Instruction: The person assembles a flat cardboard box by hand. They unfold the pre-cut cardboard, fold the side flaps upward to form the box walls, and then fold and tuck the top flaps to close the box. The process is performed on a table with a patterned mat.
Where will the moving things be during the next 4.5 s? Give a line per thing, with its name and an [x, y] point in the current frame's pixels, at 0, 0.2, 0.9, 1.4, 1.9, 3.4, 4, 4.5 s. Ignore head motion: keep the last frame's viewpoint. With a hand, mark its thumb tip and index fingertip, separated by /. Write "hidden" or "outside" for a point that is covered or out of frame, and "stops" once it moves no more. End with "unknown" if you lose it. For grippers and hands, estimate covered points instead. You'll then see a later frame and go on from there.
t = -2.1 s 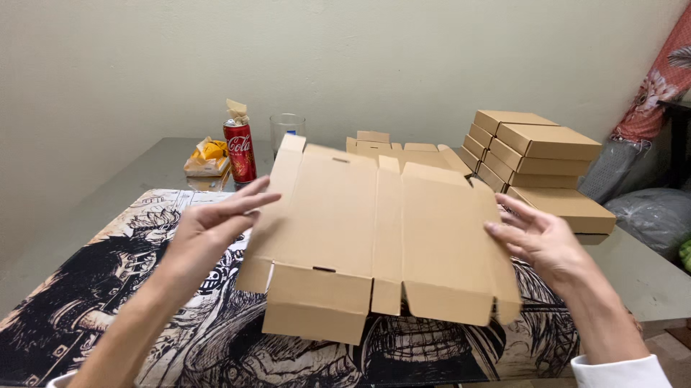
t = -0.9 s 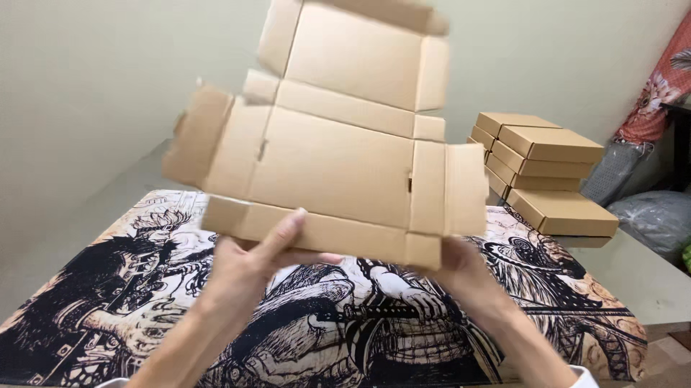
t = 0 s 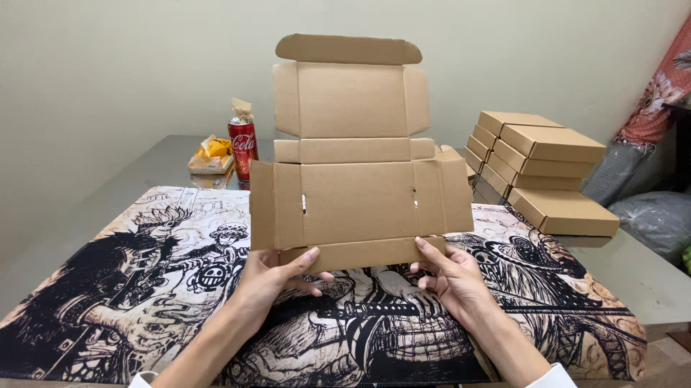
left hand: [318, 251]/[320, 244] [319, 252]/[318, 240] [312, 252]/[304, 239] [311, 256]/[301, 242] [314, 254]/[305, 244] [319, 263]/[310, 251] stops

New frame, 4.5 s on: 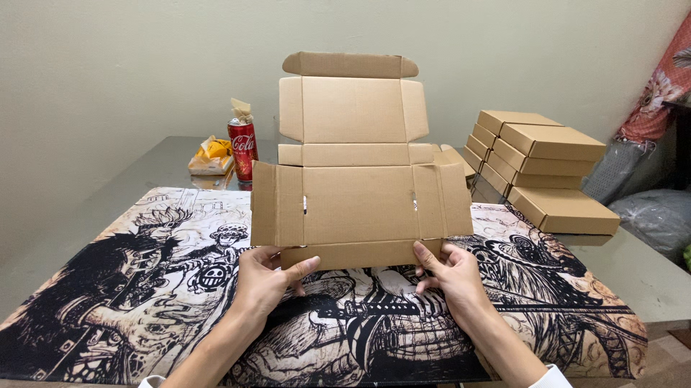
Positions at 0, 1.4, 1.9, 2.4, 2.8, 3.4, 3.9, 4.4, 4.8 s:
flat brown cardboard box blank: [356, 161] [360, 159] [360, 164] [359, 167] [362, 169] [373, 168] [377, 170] [380, 172] [374, 167]
left hand: [319, 261]/[312, 251] [325, 267]/[317, 254] [313, 251]/[304, 231] [320, 260]/[313, 238] [323, 261]/[316, 240] [331, 268]/[329, 259] [328, 262]/[335, 264] [314, 250]/[321, 251] [337, 274]/[335, 278]
right hand: [415, 249]/[415, 249] [423, 241]/[426, 232] [418, 246]/[426, 235] [427, 240]/[435, 230] [415, 249]/[416, 242] [415, 247]/[413, 244] [425, 242]/[432, 234] [408, 257]/[411, 260] [416, 249]/[416, 243]

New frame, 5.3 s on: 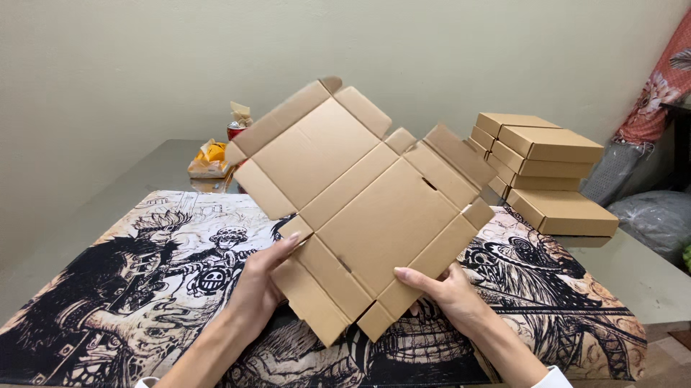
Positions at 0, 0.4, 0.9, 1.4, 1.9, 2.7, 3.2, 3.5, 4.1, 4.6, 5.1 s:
flat brown cardboard box blank: [353, 191] [337, 196] [326, 205] [310, 202] [299, 198] [308, 205] [311, 202] [308, 207] [301, 203] [298, 205] [286, 202]
left hand: [293, 239]/[309, 237] [330, 271]/[327, 255] [319, 257]/[310, 237] [327, 264]/[324, 253] [321, 259]/[326, 252] [332, 267]/[330, 251] [330, 265]/[327, 254] [338, 272]/[330, 249] [334, 267]/[321, 246] [334, 269]/[317, 247] [329, 261]/[312, 239]
right hand: [402, 271]/[407, 256] [409, 254]/[401, 249] [402, 262]/[396, 253] [396, 266]/[388, 260] [404, 257]/[407, 269] [394, 269]/[393, 273] [384, 277]/[379, 269] [380, 277]/[377, 277] [381, 274]/[374, 269] [382, 273]/[376, 271] [375, 285]/[370, 275]

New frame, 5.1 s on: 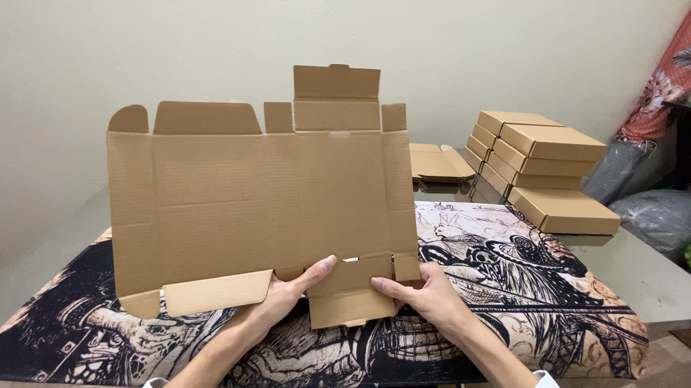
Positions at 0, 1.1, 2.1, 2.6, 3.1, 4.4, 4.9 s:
flat brown cardboard box blank: [287, 199] [294, 210] [293, 214] [296, 220] [305, 206] [344, 172] [362, 164]
left hand: [330, 259]/[313, 237] [348, 293]/[332, 248] [345, 289]/[340, 257] [346, 292]/[331, 252] [325, 281]/[342, 291] [328, 253]/[341, 280] [328, 253]/[339, 261]
right hand: [376, 283]/[371, 273] [385, 270]/[380, 272] [379, 282]/[371, 271] [380, 278]/[378, 278] [381, 276]/[376, 269] [418, 242]/[424, 234] [416, 249]/[424, 235]

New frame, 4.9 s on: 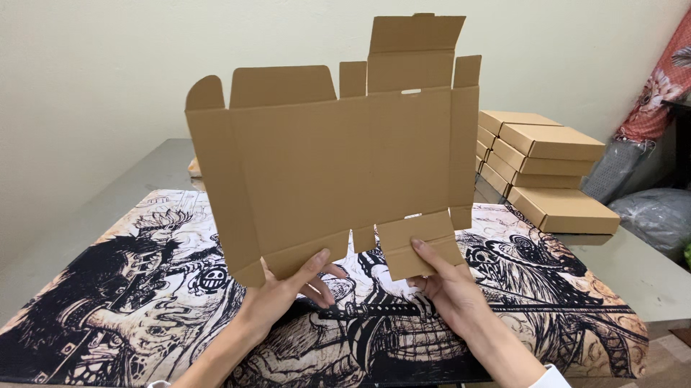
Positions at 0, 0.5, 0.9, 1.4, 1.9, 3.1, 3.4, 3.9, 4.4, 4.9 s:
flat brown cardboard box blank: [362, 164] [372, 166] [368, 168] [370, 180] [378, 174] [384, 179] [388, 177] [408, 194] [408, 196] [411, 191]
left hand: [327, 253]/[338, 261] [323, 253]/[332, 258] [317, 247]/[320, 263] [310, 251]/[305, 234] [320, 265]/[314, 246] [334, 275]/[328, 253] [334, 279]/[333, 255] [345, 295]/[345, 267] [348, 299]/[344, 269] [302, 256]/[310, 228]
right hand: [415, 248]/[423, 235] [423, 242]/[421, 242] [417, 247]/[418, 238] [421, 242]/[428, 233] [435, 235]/[451, 242] [415, 243]/[409, 259] [416, 241]/[408, 257] [420, 236]/[411, 265] [423, 238]/[430, 245] [427, 237]/[427, 257]

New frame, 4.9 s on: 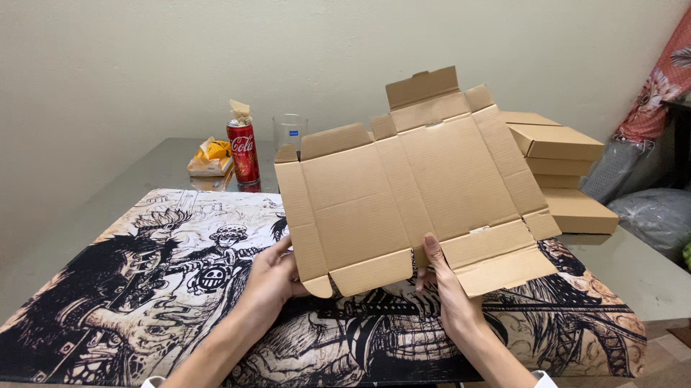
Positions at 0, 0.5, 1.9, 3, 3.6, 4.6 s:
flat brown cardboard box blank: [410, 190] [407, 191] [400, 185] [405, 188] [413, 190] [427, 190]
left hand: [302, 255]/[309, 227] [345, 289]/[338, 254] [345, 293]/[343, 275] [346, 294]/[344, 274] [338, 273]/[342, 271] [333, 260]/[339, 284]
right hand: [427, 236]/[426, 256] [422, 239]/[426, 246] [414, 241]/[415, 255] [401, 252]/[398, 265] [404, 250]/[403, 272] [398, 254]/[407, 275]

